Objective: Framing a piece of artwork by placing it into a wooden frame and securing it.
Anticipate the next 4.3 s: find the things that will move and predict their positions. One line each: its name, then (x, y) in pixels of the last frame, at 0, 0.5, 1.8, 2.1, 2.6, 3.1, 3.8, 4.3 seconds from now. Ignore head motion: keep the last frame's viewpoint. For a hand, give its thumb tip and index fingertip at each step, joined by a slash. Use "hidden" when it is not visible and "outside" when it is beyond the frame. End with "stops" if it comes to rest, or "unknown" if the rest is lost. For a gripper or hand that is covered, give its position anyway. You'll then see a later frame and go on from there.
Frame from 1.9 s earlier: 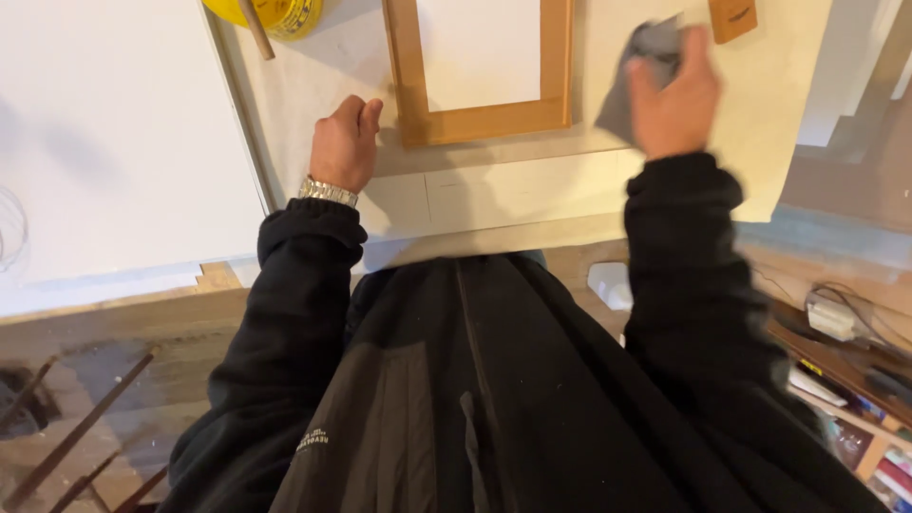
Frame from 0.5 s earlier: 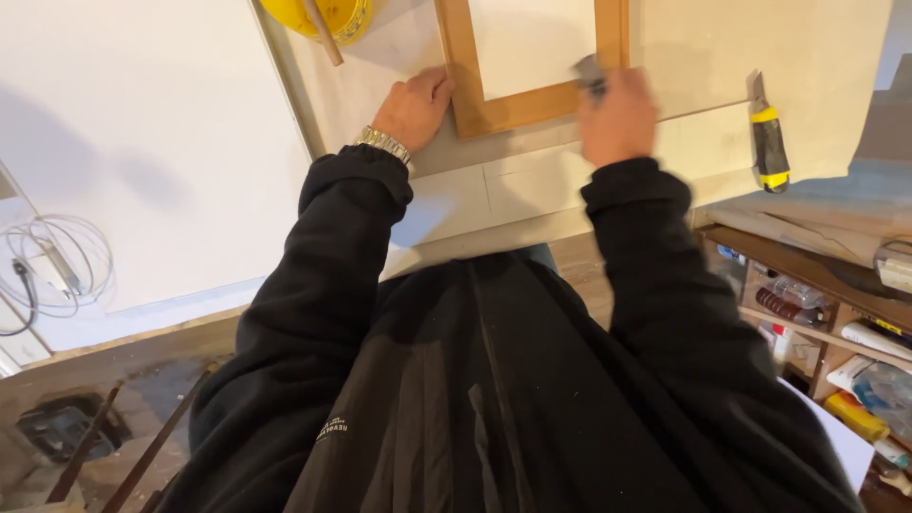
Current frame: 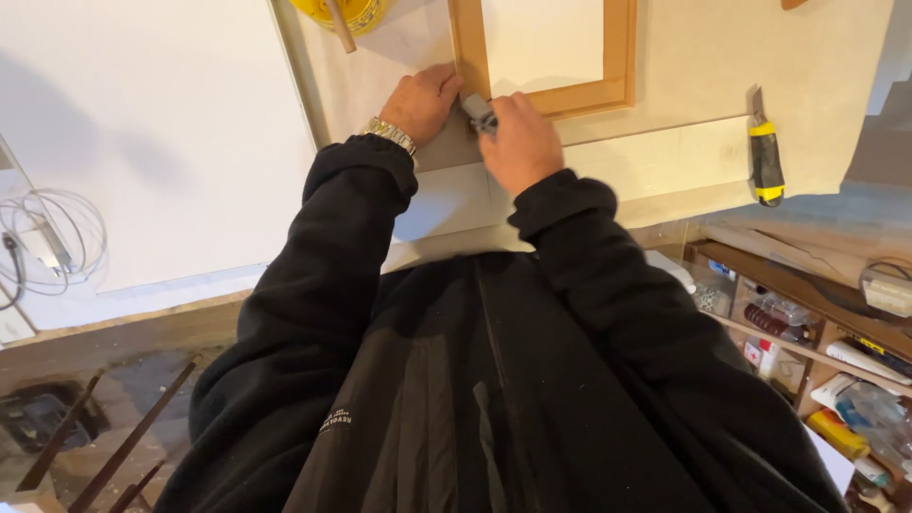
grey cloth: (479, 113) (504, 105) (728, 75) (767, 72) stops
left hand: (457, 78)/(457, 79) (451, 75)/(449, 89) (457, 72)/(452, 88) (457, 77)/(451, 99) stops
right hand: (481, 136)/(496, 109) (500, 127)/(512, 104) (718, 77)/(744, 52) (685, 74)/(709, 56) (623, 88)/(662, 67) (630, 100)/(646, 94) (531, 132)/(539, 133) (469, 135)/(493, 115)

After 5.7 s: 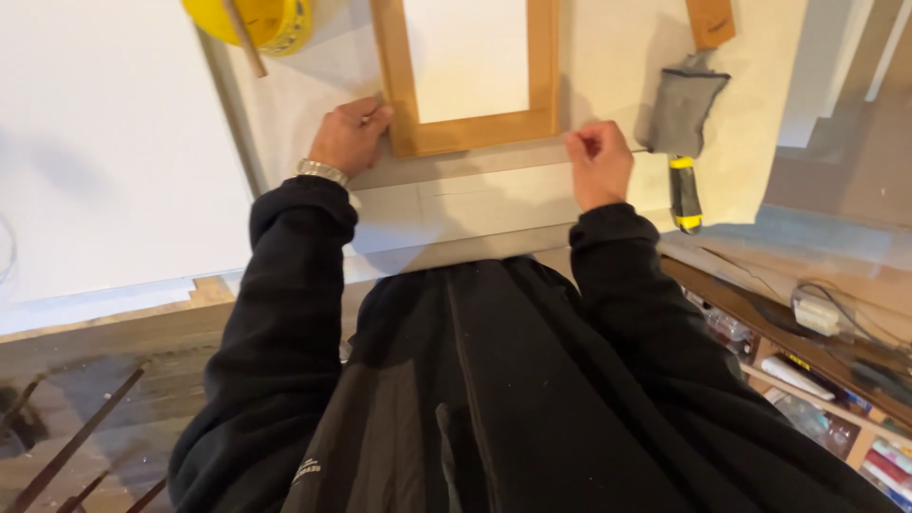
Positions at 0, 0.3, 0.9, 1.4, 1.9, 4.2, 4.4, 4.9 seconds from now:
left hand: (391, 108)/(389, 120) (389, 107)/(388, 127) (385, 105)/(385, 129) (330, 170)/(340, 198) (377, 240)/(366, 253) (391, 173)/(387, 179) (367, 130)/(365, 107) (382, 109)/(370, 76)
right hand: (573, 134)/(585, 135) (555, 115)/(572, 121) (553, 133)/(579, 138) (528, 154)/(519, 139) (417, 176)/(391, 156) unknown

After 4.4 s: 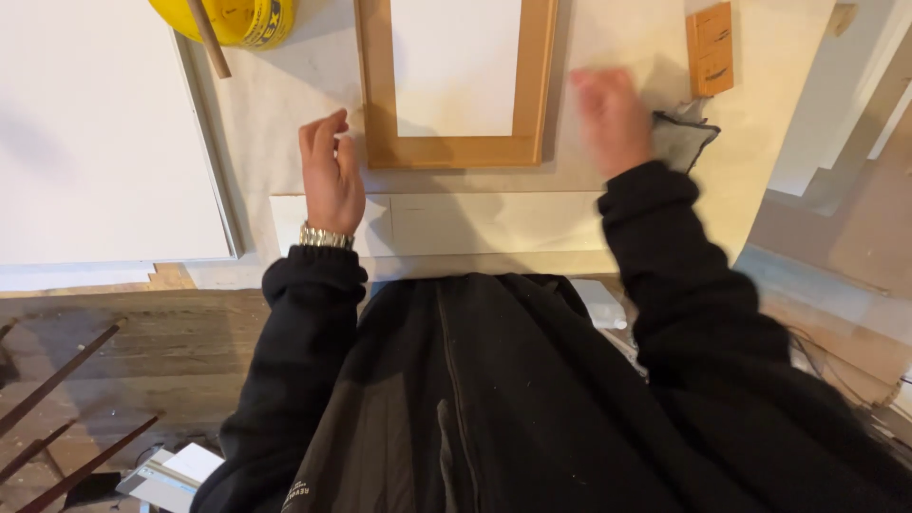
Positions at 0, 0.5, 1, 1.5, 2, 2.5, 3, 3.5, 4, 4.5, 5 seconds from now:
wooden picture frame with white backing: (456, 71) (454, 71) (453, 75) (447, 79) (458, 45) stops
left hand: (344, 138)/(345, 113) (364, 116)/(356, 80) (352, 119)/(357, 93) (359, 130)/(359, 106) (366, 161)/(358, 120) (353, 165)/(354, 118) (350, 161)/(350, 124) (332, 158)/(322, 151) (512, 349)/(506, 340) outside outside
right hand: (589, 78)/(586, 79) (563, 99)/(546, 83) (546, 110)/(544, 87) (546, 106)/(550, 80) (551, 106)/(561, 76) (548, 115)/(559, 86) (543, 127)/(557, 92) (567, 210)/(584, 184) (506, 440)/(515, 432) outside outside

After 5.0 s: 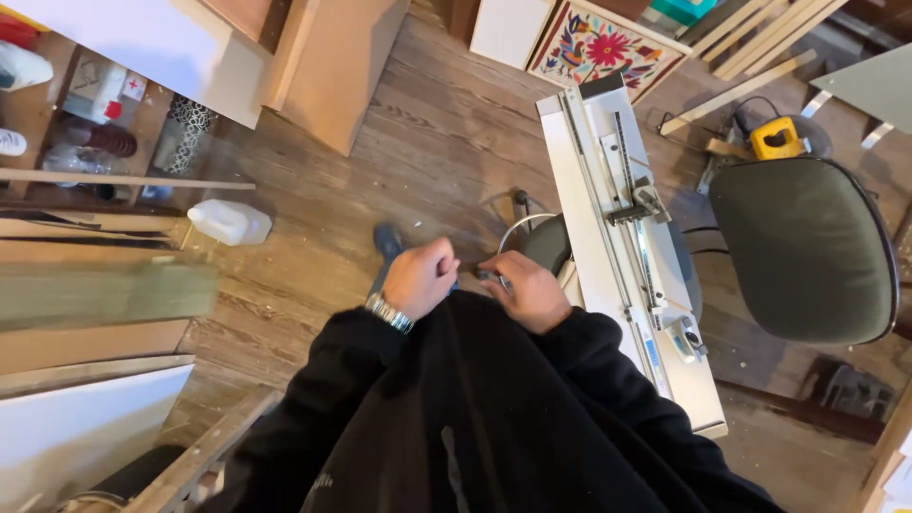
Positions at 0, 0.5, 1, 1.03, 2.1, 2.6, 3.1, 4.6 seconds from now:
pale yellow sanding block: hidden hidden outside outside (375, 88) (242, 221) outside outside
left hand: (455, 262)/(437, 264) outside outside outside (375, 101)/(371, 126) (271, 297)/(308, 252) outside outside
right hand: (482, 287)/(481, 270) (488, 121)/(493, 107) (474, 14)/(482, 13) (474, 13)/(481, 12) (444, 76)/(442, 66) (297, 226)/(264, 218) outside outside

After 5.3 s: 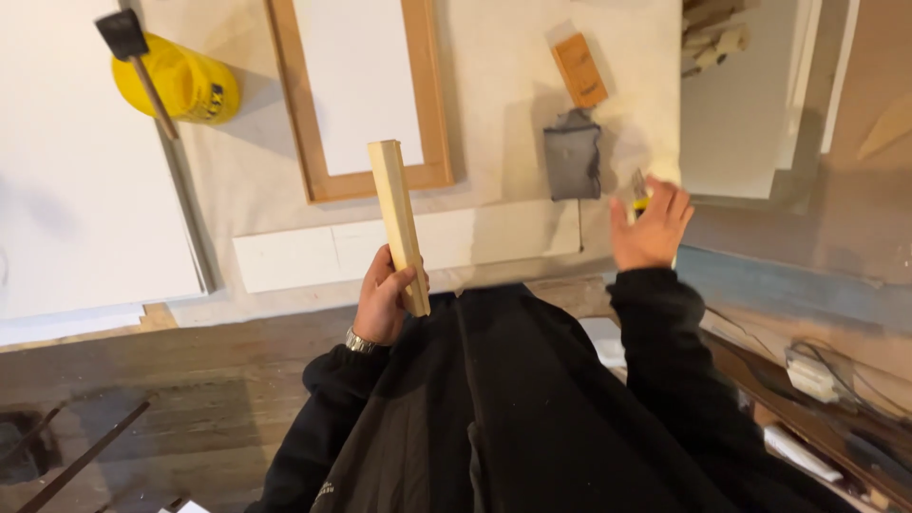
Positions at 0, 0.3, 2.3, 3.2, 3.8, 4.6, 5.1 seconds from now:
wooden picture frame with white backing: (361, 78) (361, 78) (361, 78) (395, 119) (400, 201) (403, 230) (401, 229)
yellow and black utility knife: (640, 200) (667, 228) stops
pale yellow sanding block: (399, 227) (305, 207) (382, 208) (487, 115) (503, 260) (472, 321) (449, 316)
left hand: (408, 268)/(412, 245) (323, 253)/(306, 221) (396, 252)/(376, 224) (289, 154)/(319, 154) (312, 286)/(330, 282) (338, 319)/(334, 298) (339, 318)/(334, 297)
right hand: (614, 200)/(650, 178) (565, 223)/(593, 207) outside (468, 129)/(462, 121) (485, 276)/(477, 260) (480, 348)/(496, 310) (464, 337)/(467, 305)

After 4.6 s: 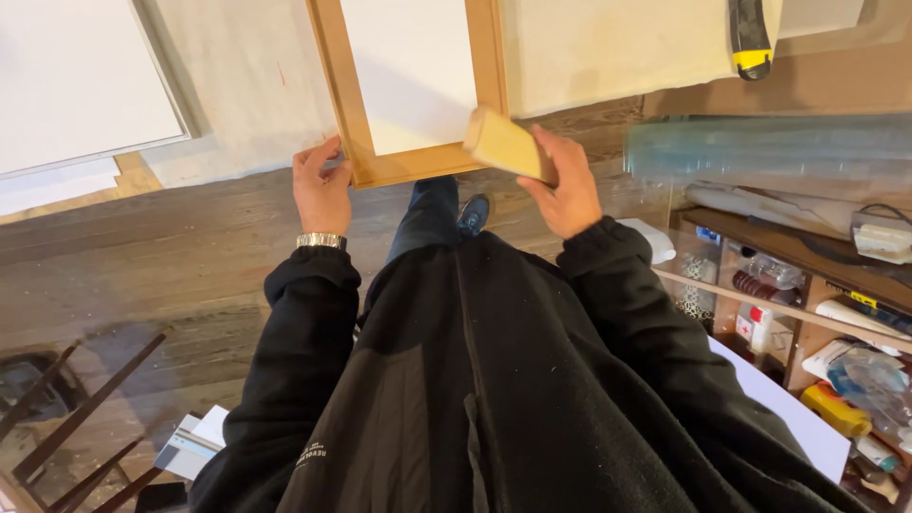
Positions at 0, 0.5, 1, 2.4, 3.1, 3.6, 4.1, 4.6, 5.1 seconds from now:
pale yellow sanding block: (512, 147) (483, 141) (530, 153) (514, 144) (533, 142) (518, 139) (543, 165) (501, 143) (509, 144)
right hand: (522, 181)/(542, 126) (502, 170)/(505, 122) (542, 181)/(551, 137) (527, 169)/(535, 133) (544, 172)/(548, 137) (529, 171)/(541, 130) (554, 192)/(561, 161) (515, 172)/(524, 137) (528, 169)/(538, 132)

